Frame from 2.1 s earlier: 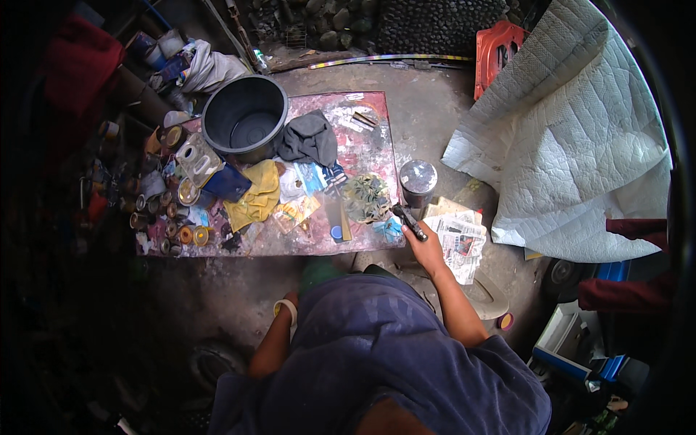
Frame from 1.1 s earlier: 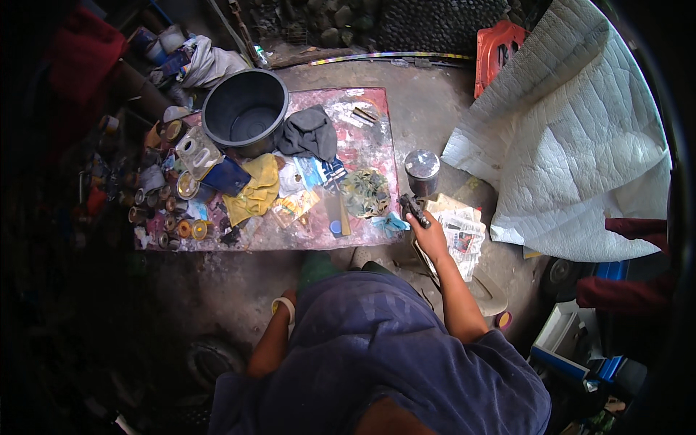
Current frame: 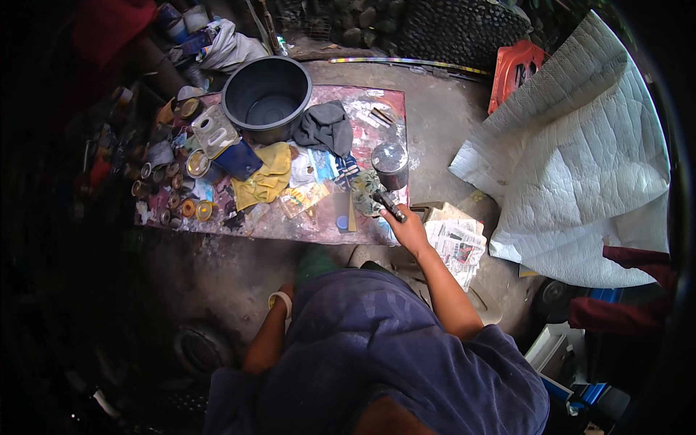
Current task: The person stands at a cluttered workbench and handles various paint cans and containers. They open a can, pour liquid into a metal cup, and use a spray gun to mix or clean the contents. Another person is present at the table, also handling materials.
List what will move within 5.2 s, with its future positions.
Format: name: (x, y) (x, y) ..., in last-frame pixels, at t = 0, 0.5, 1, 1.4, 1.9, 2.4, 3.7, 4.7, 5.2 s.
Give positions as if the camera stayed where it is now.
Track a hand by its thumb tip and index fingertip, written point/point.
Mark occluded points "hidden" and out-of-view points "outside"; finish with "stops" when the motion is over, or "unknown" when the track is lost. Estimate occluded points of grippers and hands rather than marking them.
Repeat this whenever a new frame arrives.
spray gun with metal cup: (387, 186) (407, 171) (398, 175) (411, 183) (408, 195) (413, 194) (388, 205) (394, 211) (397, 211)
round spray gun cup lid: (389, 157) (413, 140) (402, 146) (419, 155) (413, 167) (419, 166) (402, 179) (343, 178) (293, 212)
left hand: (299, 292)/(297, 294) (296, 292)/(294, 294) (299, 293)/(293, 294) (296, 292)/(294, 296) (291, 292)/(287, 295) (297, 297)/(293, 299) (384, 189)/(416, 181) (331, 168)/(341, 168) (286, 200)/(295, 211)
right hand: (384, 213)/(392, 211) (399, 196)/(406, 201) (392, 203)/(398, 205) (402, 210)/(407, 214) (401, 219)/(407, 221) (406, 221)/(412, 225) (372, 226)/(384, 228) (377, 232)/(386, 233) (379, 233)/(387, 236)

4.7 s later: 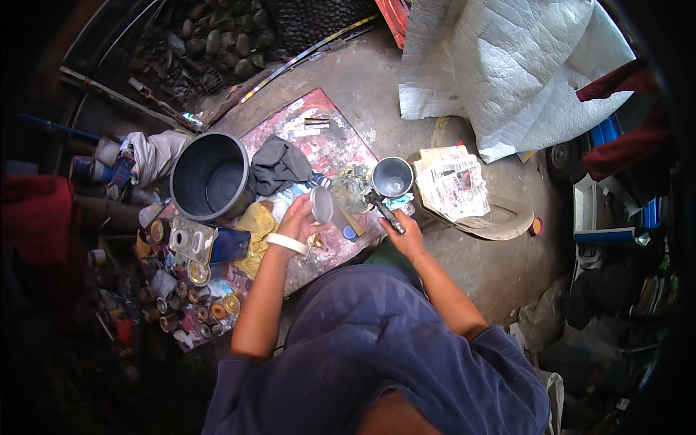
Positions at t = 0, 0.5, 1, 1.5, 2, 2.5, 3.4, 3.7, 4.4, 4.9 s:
spray gun with metal cup: (383, 195) (386, 193) (391, 196) (390, 205) (395, 208) (391, 201) (395, 194) (396, 194) stops
round spray gun cup lid: (322, 204) (303, 254) stops
left hand: (307, 201)/(315, 193) (290, 247)/(304, 250) (293, 252)/(303, 259) (319, 293)/(318, 299) (318, 307)/(319, 307) (318, 305)/(319, 308) (337, 308)/(336, 307) (345, 294)/(363, 299) stops
right hand: (382, 222)/(390, 217) (384, 222)/(392, 219) (387, 224)/(397, 221) (386, 233)/(394, 224) (388, 235)/(395, 225) (387, 228)/(393, 225) (401, 220)/(405, 212) (407, 217)/(410, 208) (411, 212)/(412, 202) (411, 212)/(411, 202)

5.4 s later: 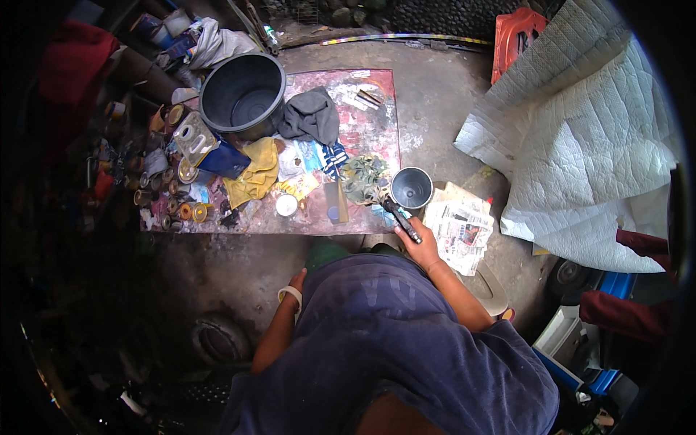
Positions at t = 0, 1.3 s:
spray gun with metal cup: (400, 202) (233, 228)
left hand: (302, 267)/(310, 274) (245, 238)/(242, 229)
right hand: (397, 230)/(403, 219) (257, 186)/(259, 153)

